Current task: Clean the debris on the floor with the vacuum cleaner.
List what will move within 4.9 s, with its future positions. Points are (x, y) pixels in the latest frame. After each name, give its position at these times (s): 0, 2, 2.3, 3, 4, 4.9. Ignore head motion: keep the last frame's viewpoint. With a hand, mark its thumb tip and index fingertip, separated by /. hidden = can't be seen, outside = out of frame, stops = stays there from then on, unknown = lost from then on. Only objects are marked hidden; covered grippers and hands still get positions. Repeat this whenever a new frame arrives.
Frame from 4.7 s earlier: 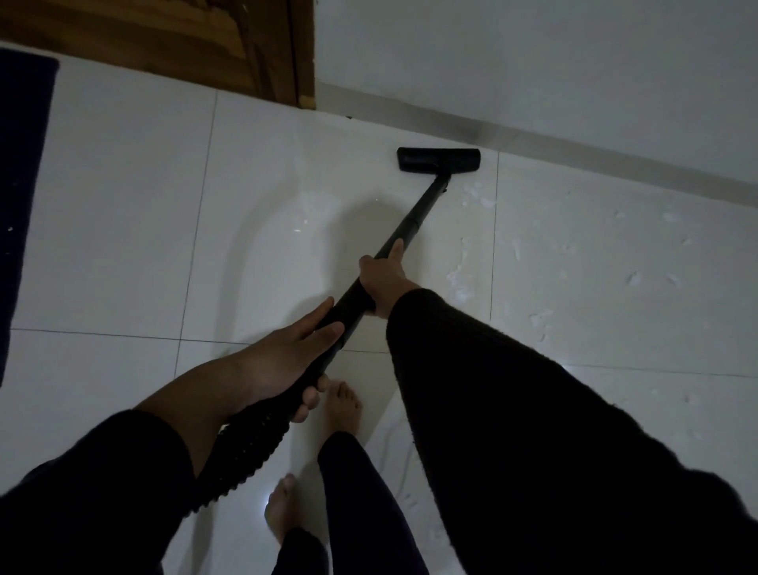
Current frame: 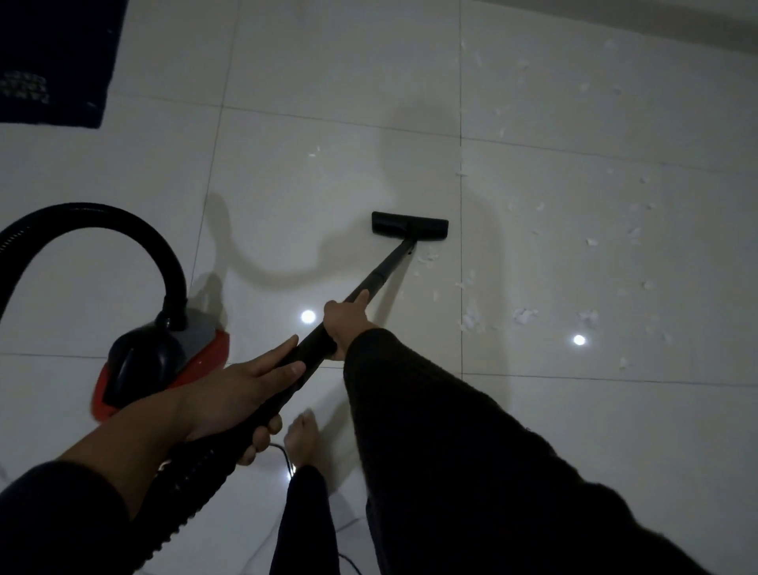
black vacuum wand with floor nozzle: (349, 306) (245, 543) (249, 527) outside (465, 461) (470, 310)
left hand: (305, 360)/(304, 326) outside/(203, 527) outside/(174, 559) outside (444, 568)/(427, 496) (462, 391)/(445, 349)

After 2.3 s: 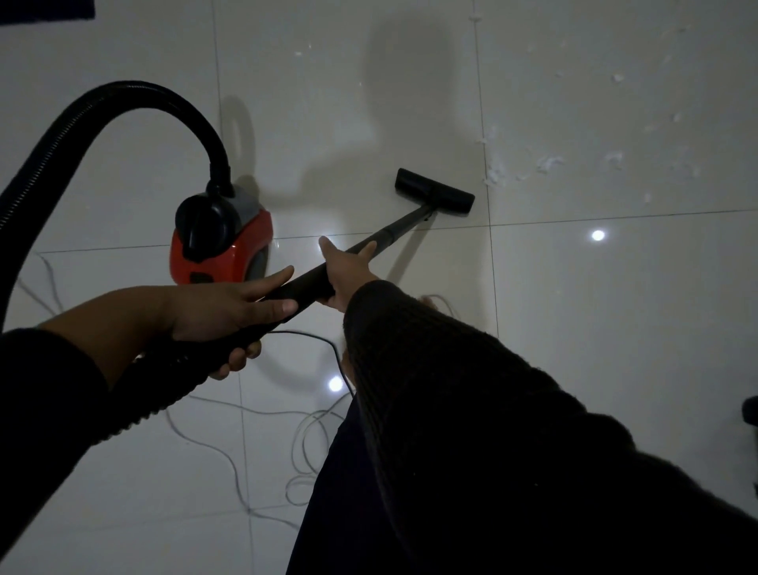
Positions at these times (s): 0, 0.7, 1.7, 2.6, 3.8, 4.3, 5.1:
black vacuum wand with floor nozzle: (346, 257) (343, 301) (509, 228) (503, 111) outside outside outside
left hand: (297, 304)/(300, 260) (307, 360)/(299, 298) (501, 279)/(480, 246) (503, 168)/(483, 140) outside outside outside
right hand: (316, 245)/(369, 246) (301, 277)/(366, 283) (473, 226)/(506, 220) (472, 127)/(499, 115) outside outside outside

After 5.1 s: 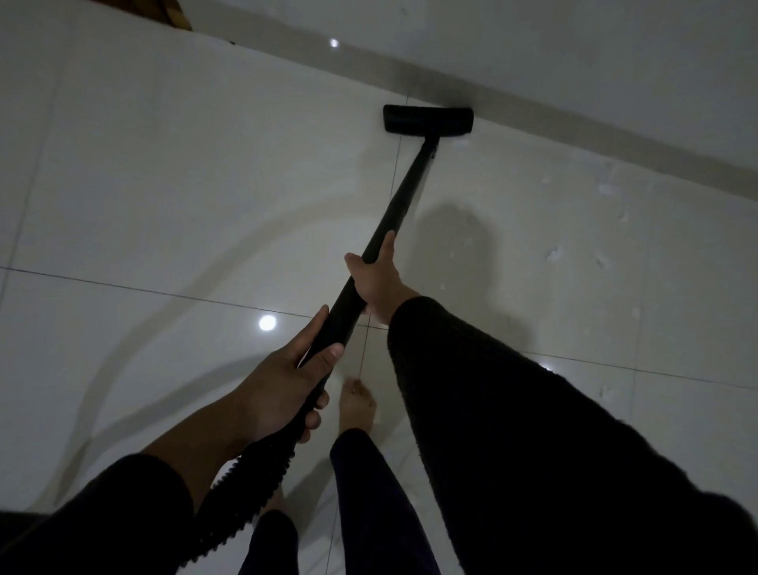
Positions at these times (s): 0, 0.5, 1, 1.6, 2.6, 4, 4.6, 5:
black vacuum wand with floor nozzle: (375, 249) (435, 228) (456, 233) (431, 340) (391, 510) outside outside outside
left hand: (341, 347)/(329, 299) (410, 313)/(393, 262) (437, 306)/(418, 261) (395, 463)/(383, 389) outside outside outside outside
right hand: (341, 259)/(388, 234) (402, 235)/(446, 222) (424, 234)/(466, 224) (401, 335)/(444, 313) (371, 484)/(415, 447) outside outside outside

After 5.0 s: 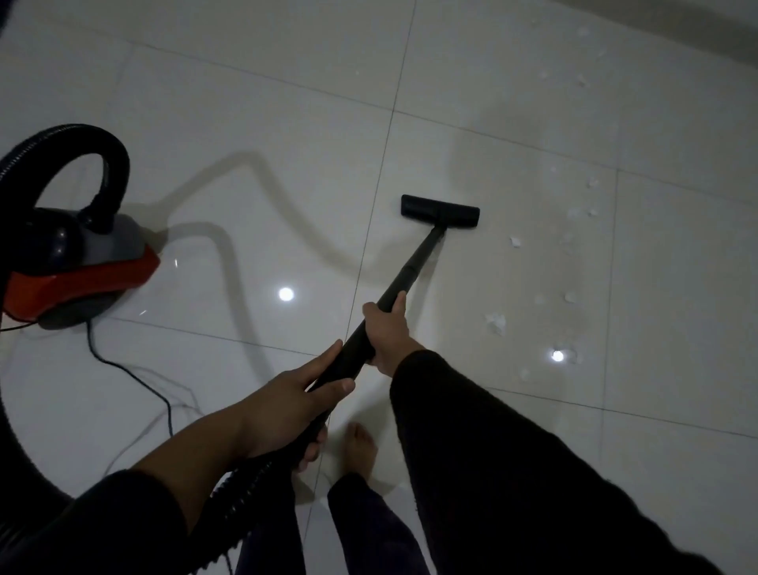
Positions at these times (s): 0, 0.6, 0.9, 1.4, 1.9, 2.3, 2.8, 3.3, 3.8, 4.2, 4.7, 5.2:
black vacuum wand with floor nozzle: (384, 306) (374, 361) (355, 387) (316, 439) (283, 519) outside (418, 537) (492, 482) (511, 423) (495, 348) (485, 264) (508, 185)
left hand: (353, 382)/(344, 329) (339, 451)/(335, 389) (306, 494)/(308, 425) (242, 551)/(258, 471) outside/(220, 546) outside outside/(375, 569) outside/(460, 521) (497, 516)/(482, 457) (482, 426)/(468, 376) (471, 324)/(456, 286) (503, 226)/(486, 199)
right hand: (364, 311)/(400, 292) (355, 358)/(393, 337) (335, 383)/(379, 360) (298, 425)/(349, 403) (273, 493)/(330, 476) (315, 541)/(368, 528) (398, 512)/(440, 493) (462, 464)/(494, 440) (479, 414)/(509, 393) (466, 345)/(495, 328) (458, 271)/(486, 261) (479, 195)/(506, 192)

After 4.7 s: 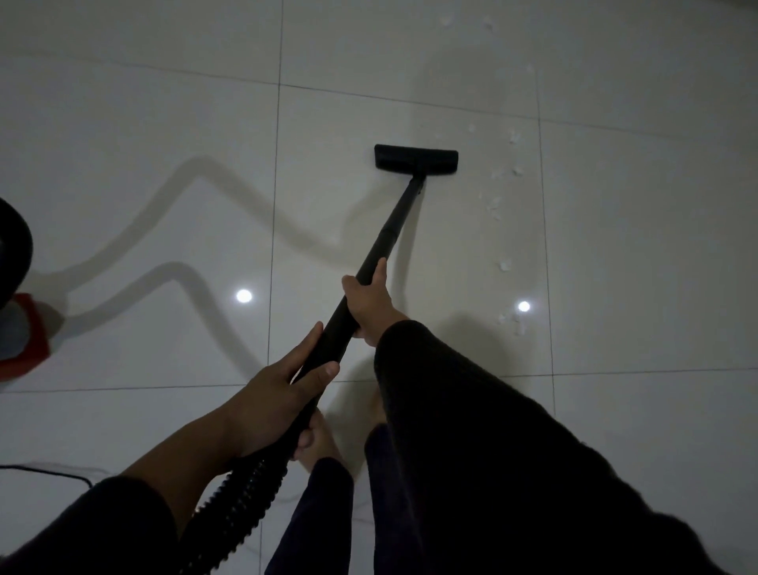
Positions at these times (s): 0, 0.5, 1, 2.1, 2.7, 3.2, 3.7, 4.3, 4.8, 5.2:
black vacuum wand with floor nozzle: (366, 273) (385, 167) (394, 94) (265, 40) outside outside outside outside outside outside
left hand: (338, 365)/(324, 312) (367, 228)/(350, 192) (381, 134)/(360, 110) (194, 47)/(201, 30) outside outside outside outside outside outside
right hand: (344, 282)/(382, 260) (359, 182)/(396, 172) (367, 114)/(403, 108) (248, 67)/(300, 74) (351, 9)/(391, 18) outside outside outside outside outside

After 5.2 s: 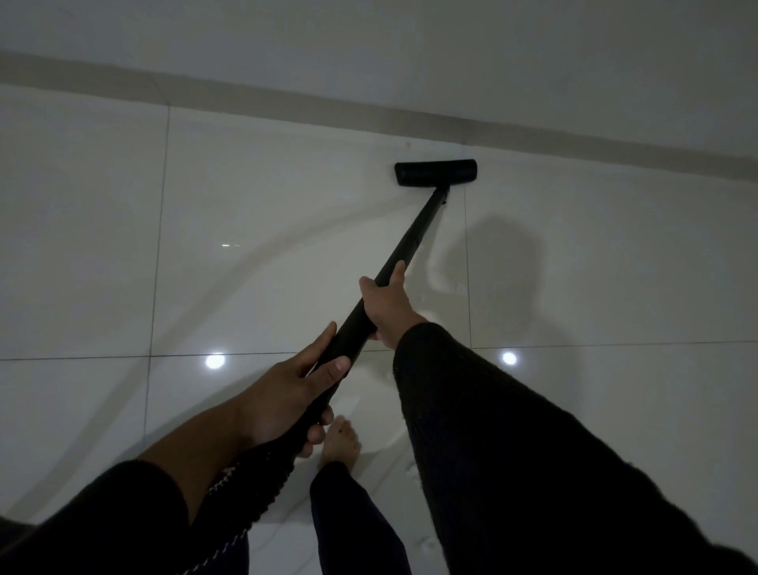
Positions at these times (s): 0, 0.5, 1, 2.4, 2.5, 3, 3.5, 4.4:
black vacuum wand with floor nozzle: (384, 279) (350, 377) (330, 484) (388, 435) (382, 397) (374, 348) (368, 517) outside
left hand: (349, 357)/(337, 313) (303, 497)/(298, 424) outside/(276, 539) (358, 565)/(347, 490) (354, 515)/(342, 449) (346, 449)/(333, 392) outside outside
right hand: (359, 283)/(400, 263) (332, 366)/(381, 341) (319, 460)/(366, 424) (369, 413)/(409, 383) (365, 379)/(403, 350) (356, 343)/(394, 317) (351, 498)/(389, 455) outside

